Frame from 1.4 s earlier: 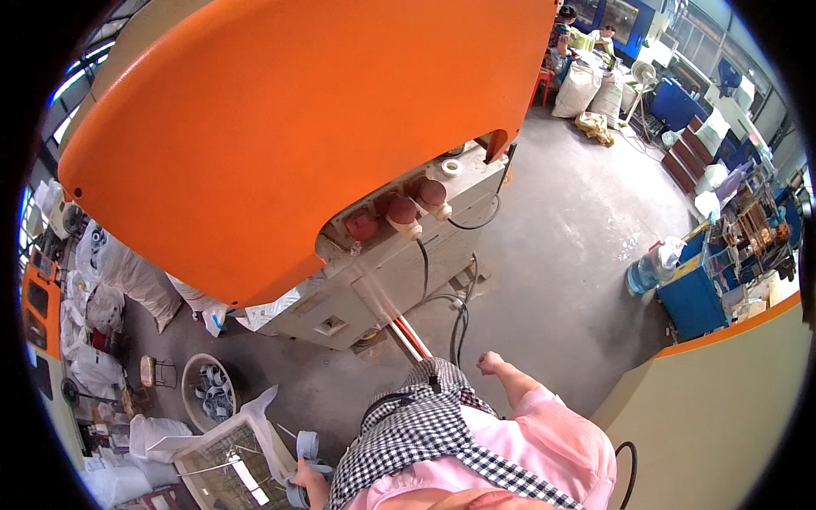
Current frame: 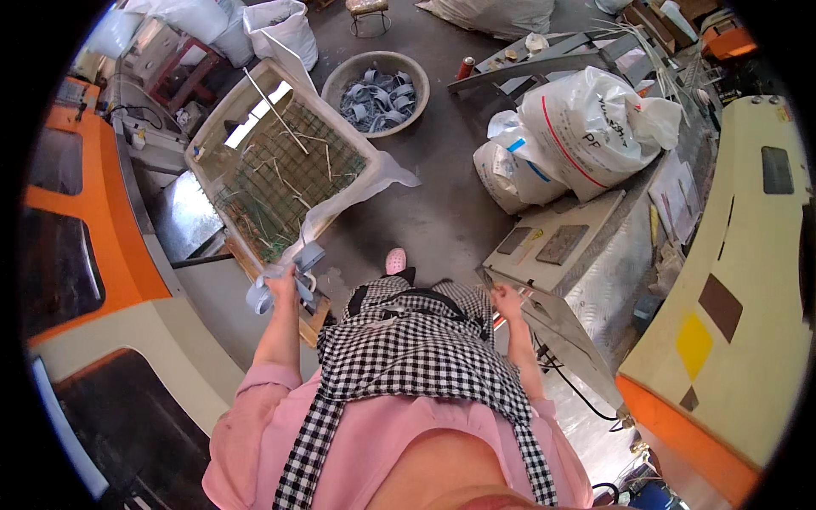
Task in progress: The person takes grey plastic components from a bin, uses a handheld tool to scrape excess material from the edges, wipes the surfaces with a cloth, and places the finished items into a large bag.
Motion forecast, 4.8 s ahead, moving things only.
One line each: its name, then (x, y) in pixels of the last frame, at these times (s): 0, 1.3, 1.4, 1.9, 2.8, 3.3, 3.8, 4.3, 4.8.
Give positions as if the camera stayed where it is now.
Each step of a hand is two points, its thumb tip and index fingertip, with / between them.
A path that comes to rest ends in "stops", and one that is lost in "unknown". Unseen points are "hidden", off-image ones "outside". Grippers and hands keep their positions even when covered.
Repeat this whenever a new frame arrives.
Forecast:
bunch of grey plastic parts: (283, 283) (306, 33) (308, 26) outside outside outside outside outside outside
left hand: (293, 266)/(268, 275) (340, 41)/(314, 41) (342, 35)/(317, 35) (346, 1)/(323, 3) outside outside outside outside outside
right hand: (494, 292)/(498, 286) (484, 54)/(482, 48) (482, 50)/(480, 45) (458, 8)/(457, 7) outside outside outside outside outside

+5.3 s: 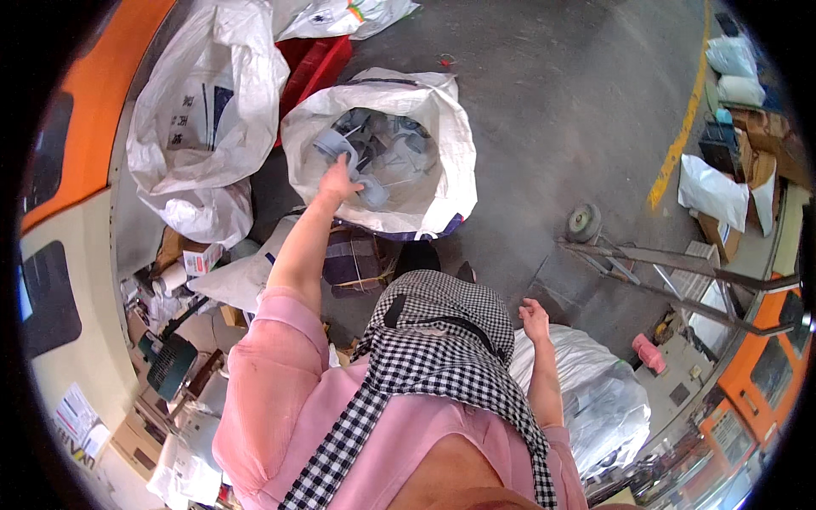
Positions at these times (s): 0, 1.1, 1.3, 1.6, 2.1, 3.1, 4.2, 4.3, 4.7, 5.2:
grey plastic jug top with handle: hidden hidden hidden hidden hidden hidden (430, 442) (430, 442) (432, 438) (435, 470)
left hand: (361, 186)/(344, 157) (453, 288)/(455, 271) (467, 293)/(475, 279) (505, 306)/(519, 296) (494, 377)/(502, 372) (494, 436)/(500, 432) (448, 452)/(451, 451) (445, 452)/(449, 452) (454, 467)/(457, 468) (443, 464)/(450, 466)
right hand: (521, 309)/(525, 302) (437, 403)/(438, 402) (401, 400)/(401, 398) (382, 393)/(380, 392) (341, 362)/(338, 361) (365, 432)/(363, 429) (421, 442)/(424, 444) (424, 440)/(429, 443) (424, 436)/(431, 438) (427, 465)/(433, 468)

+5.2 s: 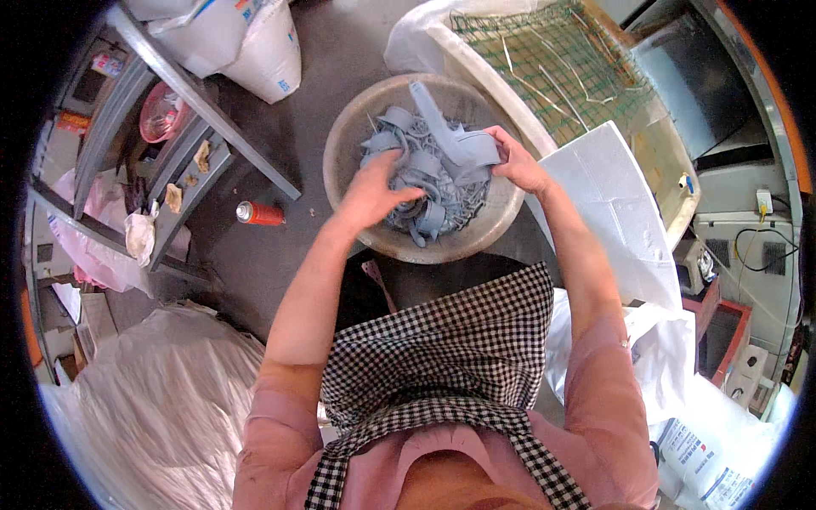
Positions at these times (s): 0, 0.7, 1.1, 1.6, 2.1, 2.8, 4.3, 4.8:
grey plastic jug top with handle: (467, 149) (458, 140) (463, 156) (480, 192) (472, 205) stops
grey plastic jug top with handle: (459, 143) (459, 143) (459, 143) (459, 143) (458, 142) (420, 109) (369, 182) (455, 185)
left hand: (416, 194)/(397, 151) (446, 166)/(423, 127) (454, 167)/(424, 134) (389, 227)/(386, 200) (385, 212)/(384, 199) (432, 132)/(410, 123) (348, 215)/(373, 141) (423, 208)/(438, 167)
right hand: (492, 176)/(476, 141) (484, 151)/(470, 131) (483, 156)/(483, 134) (495, 199)/(481, 176) (457, 168)/(471, 149) (441, 149)/(435, 136) (437, 228)/(454, 162) (483, 167)/(469, 147)

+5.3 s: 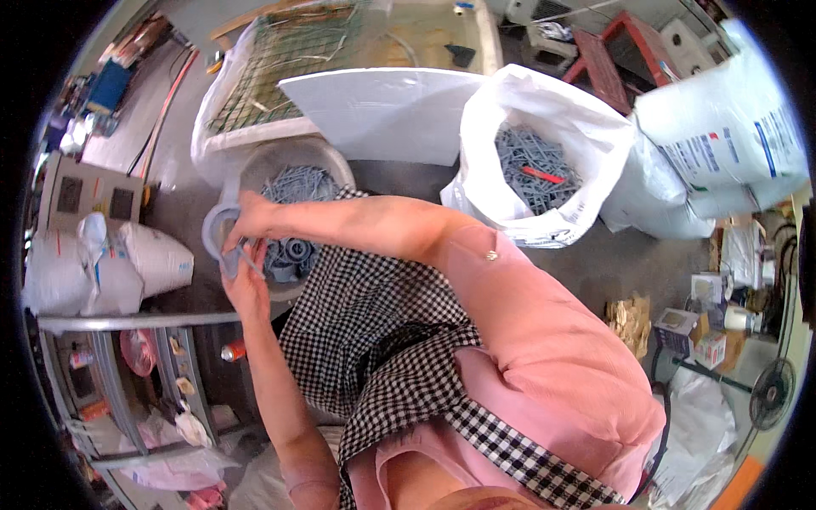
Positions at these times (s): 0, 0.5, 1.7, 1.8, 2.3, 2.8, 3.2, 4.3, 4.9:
grey plastic jug top with handle: (229, 238) (227, 238) (204, 210) (218, 194) (215, 221) (204, 240) (184, 258) (194, 303) (201, 264)
red-handled knife: (542, 175) (542, 175) (542, 175) (542, 175) (533, 168) (540, 147) (477, 66) (320, 267) (236, 236)
left hand: (247, 247)/(228, 238) (270, 252)/(244, 235) (212, 216)/(224, 207) (214, 211)/(224, 204) (217, 237)/(210, 235) (210, 246)/(205, 244) (190, 266)/(192, 261) (202, 314)/(204, 302) (195, 271)/(211, 249)
right hand: (225, 244)/(230, 215) (236, 209)/(244, 208) (217, 197)/(228, 182) (227, 201)/(239, 184) (536, 171)/(537, 168) (538, 146)/(542, 144) (474, 65)/(474, 53) (330, 269)/(332, 261) (251, 235)/(257, 230)

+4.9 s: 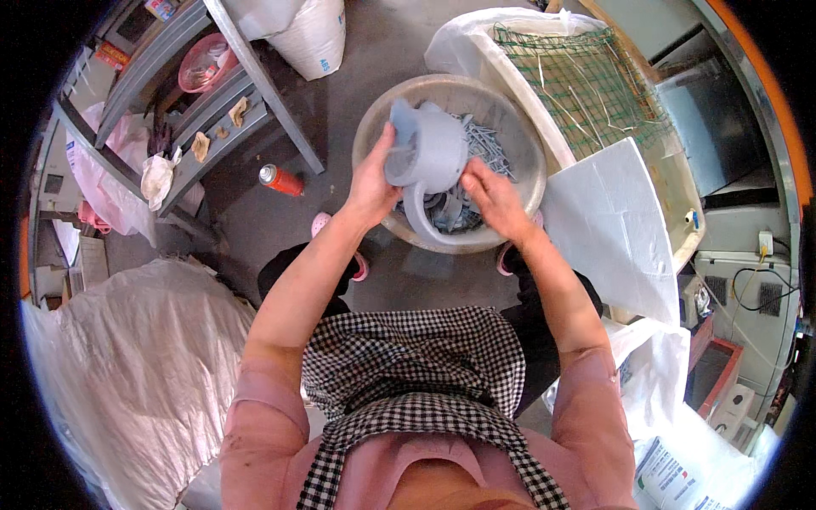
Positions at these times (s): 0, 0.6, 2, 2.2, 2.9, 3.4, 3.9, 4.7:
grey plastic jug top with handle: (427, 150) (458, 158) (468, 159) (462, 161) (466, 158) (463, 154) (443, 133) (445, 159)
red-handled knife: (469, 171) hidden (465, 154) (459, 160) (454, 145) (451, 146) (490, 179) hidden
left hand: (387, 126)/(415, 130) (417, 123)/(448, 151) (430, 117)/(458, 152) (427, 114)/(454, 146) (426, 122)/(448, 142) (424, 115)/(451, 142) (405, 101)/(432, 132) (408, 124)/(435, 147)
right hand: (464, 180)/(466, 178) (469, 182)/(459, 175) (459, 186)/(459, 161) (457, 196)/(452, 163) (464, 189)/(452, 162) (468, 179)/(455, 155) (479, 149)/(482, 168) (454, 188)/(442, 174)

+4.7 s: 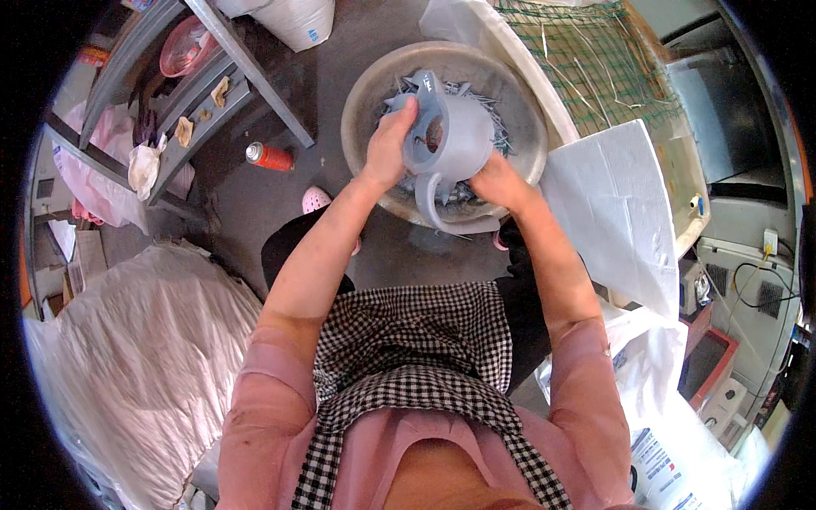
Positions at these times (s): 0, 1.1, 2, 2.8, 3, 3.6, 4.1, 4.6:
grey plastic jug top with handle: (446, 135) (407, 103) (479, 146) (434, 139) (426, 147) (440, 151) (445, 147) (426, 149)
red-handled knife: hidden (521, 134) (518, 142) (484, 111) (479, 117) (501, 124) (486, 131) (476, 134)
small beige cloth: (221, 91) (221, 91) (221, 91) (295, 70) (383, 48) (407, 27) (383, 41) (334, 61)
left hand: (406, 98)/(436, 122) (386, 106)/(405, 99) (297, 119)/(291, 100) (290, 75)/(279, 76) (377, 74)/(376, 55) (392, 72)/(406, 41) (372, 85)/(383, 55) (337, 77)/(343, 61)
right hand: (456, 165)/(443, 150) (505, 107)/(507, 121) (513, 102)/(526, 118) (453, 109)/(473, 109) (443, 117)/(463, 118) (465, 121)/(487, 126) (455, 127)/(471, 116) (448, 124)/(465, 121)

